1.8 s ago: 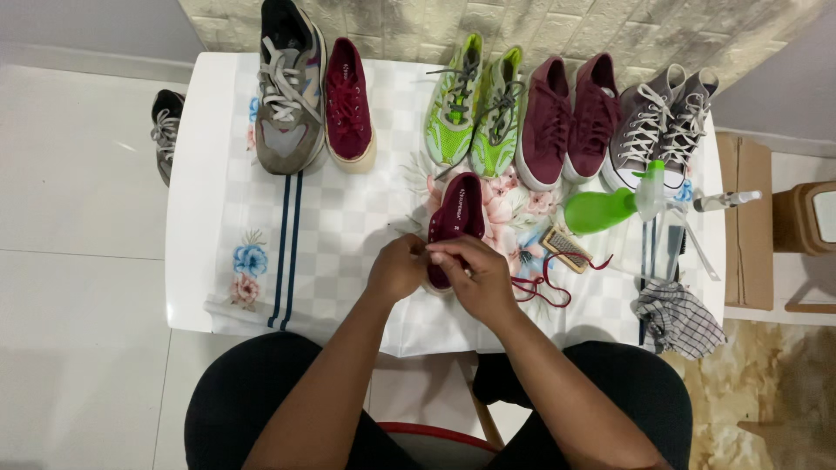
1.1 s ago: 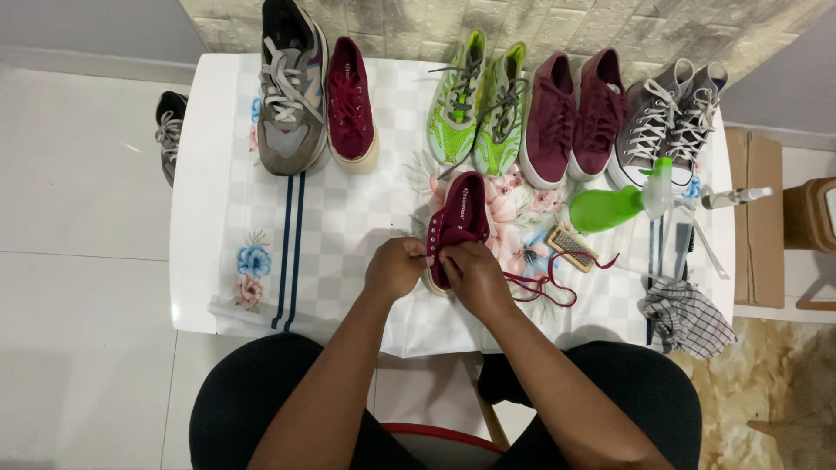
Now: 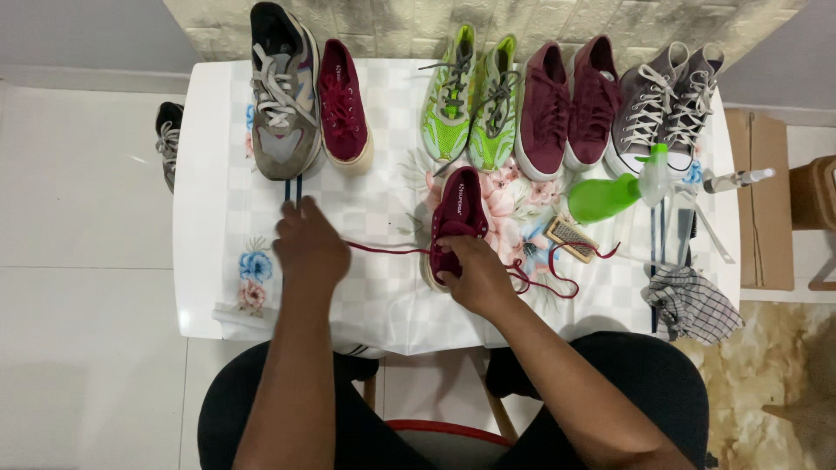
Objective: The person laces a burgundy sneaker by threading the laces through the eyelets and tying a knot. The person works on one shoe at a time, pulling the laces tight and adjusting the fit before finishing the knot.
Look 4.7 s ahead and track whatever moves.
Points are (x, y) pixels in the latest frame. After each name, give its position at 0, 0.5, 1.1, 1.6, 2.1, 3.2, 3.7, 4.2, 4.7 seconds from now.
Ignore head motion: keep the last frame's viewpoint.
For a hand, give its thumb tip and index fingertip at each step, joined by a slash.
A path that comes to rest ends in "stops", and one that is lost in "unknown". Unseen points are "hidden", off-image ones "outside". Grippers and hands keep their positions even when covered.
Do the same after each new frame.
burgundy shoelace: (425, 252) (445, 258) (444, 256) (436, 252) (434, 255) (438, 266) (459, 298) (474, 410) (592, 441)
left hand: (331, 245)/(305, 205) (410, 250)/(404, 257) (432, 252)/(423, 279) (381, 213)/(380, 213) (302, 171)/(309, 171) (243, 197)/(262, 192) (319, 245)/(331, 221) (415, 281)/(450, 267) (579, 375)/(636, 337)
right hand: (445, 275)/(440, 242) (453, 273)/(489, 231) (449, 272)/(485, 241) (450, 274)/(483, 241) (448, 275)/(482, 242) (542, 254)/(575, 250) (558, 237)/(540, 231) (568, 264)/(543, 258) (588, 256)/(579, 225)

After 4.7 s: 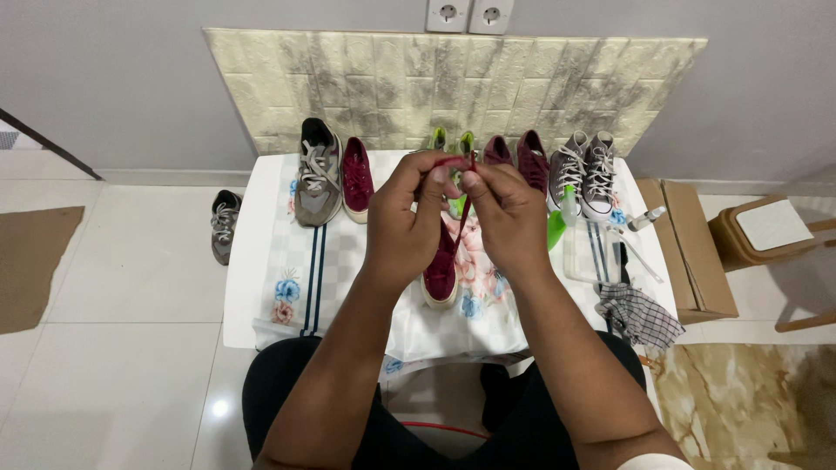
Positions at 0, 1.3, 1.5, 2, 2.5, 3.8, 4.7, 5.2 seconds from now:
burgundy shoelace: (462, 222) (476, 224) (480, 226) (433, 272) (426, 277) (429, 277) (408, 272) (419, 274)
left hand: (439, 168)/(456, 161) (462, 161)/(479, 169) (466, 169)/(482, 174) (362, 263)/(328, 246) (427, 273)/(422, 275) (415, 274)/(419, 276) (380, 248)/(366, 245) (417, 264)/(415, 268)
right hand: (467, 176)/(461, 164) (472, 166)/(480, 149) (481, 167)/(487, 158) (492, 238)/(490, 228) (435, 274)/(435, 270) (435, 274)/(430, 266) (452, 257)/(452, 254) (444, 269)/(453, 266)

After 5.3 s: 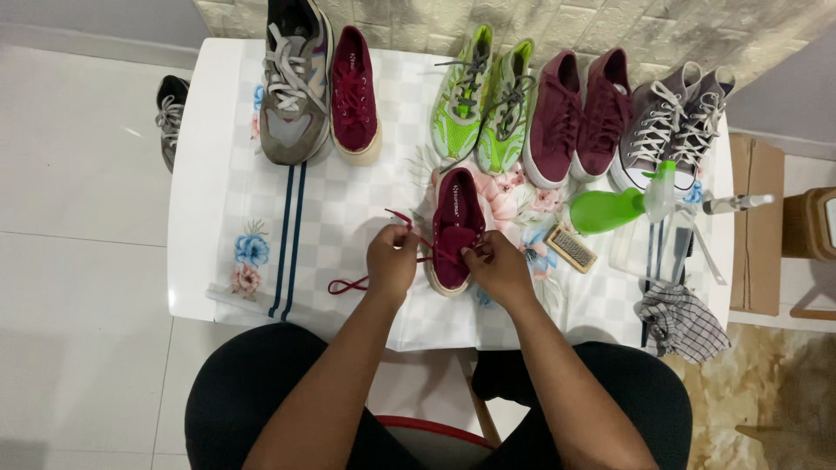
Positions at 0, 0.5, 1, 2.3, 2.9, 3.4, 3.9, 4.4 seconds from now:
burgundy shoelace: (427, 251) (416, 250) (412, 249) (395, 230) (408, 230) (404, 231) (407, 236) (409, 239)
left hand: (415, 230)/(413, 233) (310, 178)/(312, 184) (399, 243)/(382, 248) (431, 247)/(435, 240) (416, 233)/(398, 218) (414, 234)/(415, 237) (398, 226)/(400, 222) (396, 232)/(400, 229)
right hand: (466, 251)/(475, 247) (466, 250)/(476, 247) (463, 251)/(473, 248) (463, 264)/(459, 256) (458, 264)/(459, 252) (463, 257)/(460, 253) (463, 259)/(466, 254) (454, 257)/(456, 257)

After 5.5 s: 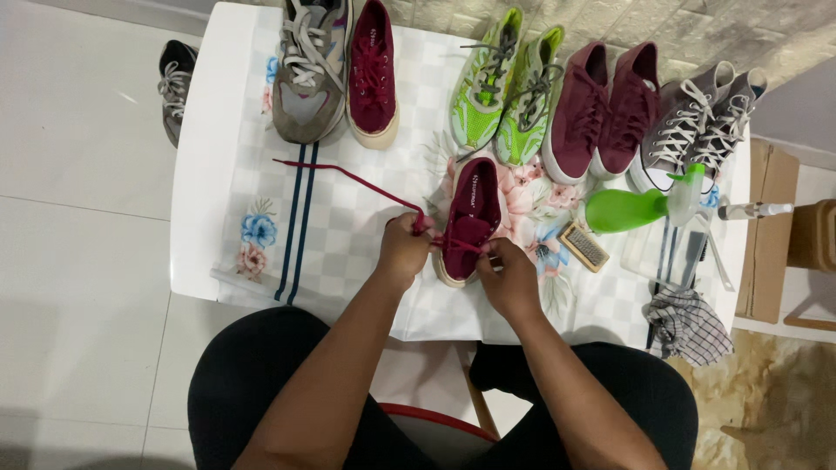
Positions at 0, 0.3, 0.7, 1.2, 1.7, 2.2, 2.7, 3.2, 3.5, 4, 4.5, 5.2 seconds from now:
burgundy shoelace: (423, 226) (425, 225) (421, 221) (416, 211) (400, 206) (403, 224) stops
left hand: (433, 229)/(434, 224) (431, 227)/(435, 224) (422, 211)/(428, 210) (435, 223)/(429, 217) (416, 215)/(399, 193) (472, 244)/(477, 234) (466, 245)/(471, 234) (472, 243)/(473, 237) (474, 243)/(476, 238) (474, 240)/(473, 239) (475, 241)/(473, 240) (472, 247)/(479, 234)
right hand: (483, 256)/(481, 251) (484, 255)/(483, 248) (475, 260)/(480, 256) (464, 259)/(468, 250) (472, 268)/(485, 243) (481, 249)/(481, 251) stops

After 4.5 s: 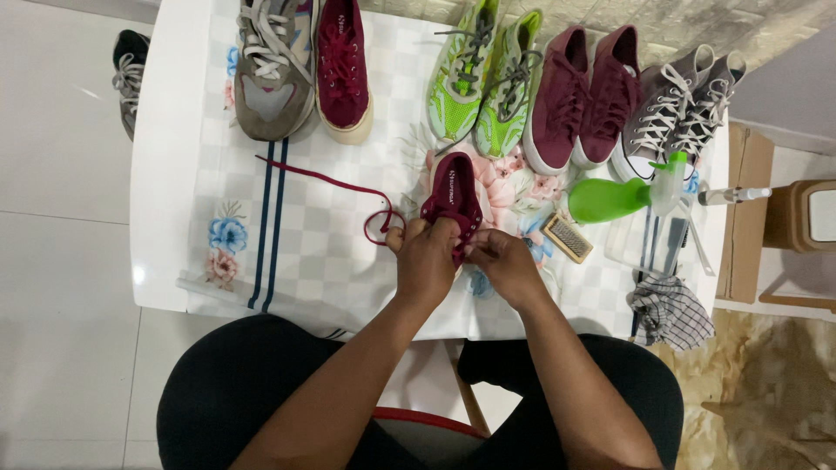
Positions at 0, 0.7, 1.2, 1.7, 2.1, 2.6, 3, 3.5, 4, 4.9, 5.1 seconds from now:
burgundy shoelace: (387, 219) (384, 218) (460, 240) (449, 245) (451, 242) (450, 243) (460, 238) (468, 240) (475, 243) (430, 230) (431, 228)
left hand: (457, 237)/(455, 236) (454, 243)/(460, 229) (439, 234)/(455, 229) (431, 212)/(439, 202) (427, 219)/(437, 205) (427, 217)/(439, 202) (423, 223)/(436, 205) (423, 216)/(433, 190) (425, 216)/(426, 230) (426, 232)/(429, 227) (425, 230)/(430, 227)
right hand: (465, 246)/(464, 241) (465, 245)/(465, 242) (579, 242)/(576, 235) (482, 250)/(468, 252) (520, 220)/(517, 233) (478, 235)/(479, 244) (557, 221)/(565, 219) (676, 187)/(655, 181) outside/(822, 238) (444, 231)/(443, 226) (441, 230)/(440, 225)

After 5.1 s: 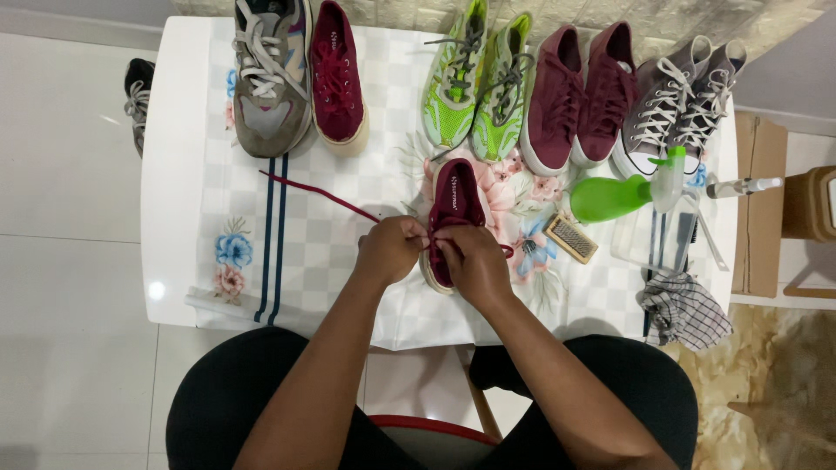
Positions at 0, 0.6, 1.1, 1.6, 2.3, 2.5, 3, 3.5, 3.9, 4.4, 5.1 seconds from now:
burgundy shoelace: (428, 239) (409, 238) (427, 241) (415, 225) (405, 217) (414, 226) (410, 225) (407, 225) (395, 216) (391, 230) (401, 223)
left hand: (423, 241)/(429, 237) (370, 212)/(366, 208) (427, 229)/(423, 245) (399, 211)/(401, 213) (429, 240)/(428, 246) (398, 213)/(401, 219) (391, 233)/(376, 215) (391, 236)/(391, 241) (357, 170)/(351, 155) (236, 130)/(238, 110) (465, 244)/(467, 238)
right hand: (438, 241)/(437, 235) (491, 215)/(492, 204) (472, 221)/(476, 216) (477, 223)/(474, 223) (481, 224)/(475, 222) (483, 222)/(478, 219) (482, 224)/(476, 217) (482, 224)/(476, 218) (482, 224)/(475, 217) (482, 225)/(476, 216) (476, 240)/(468, 221)

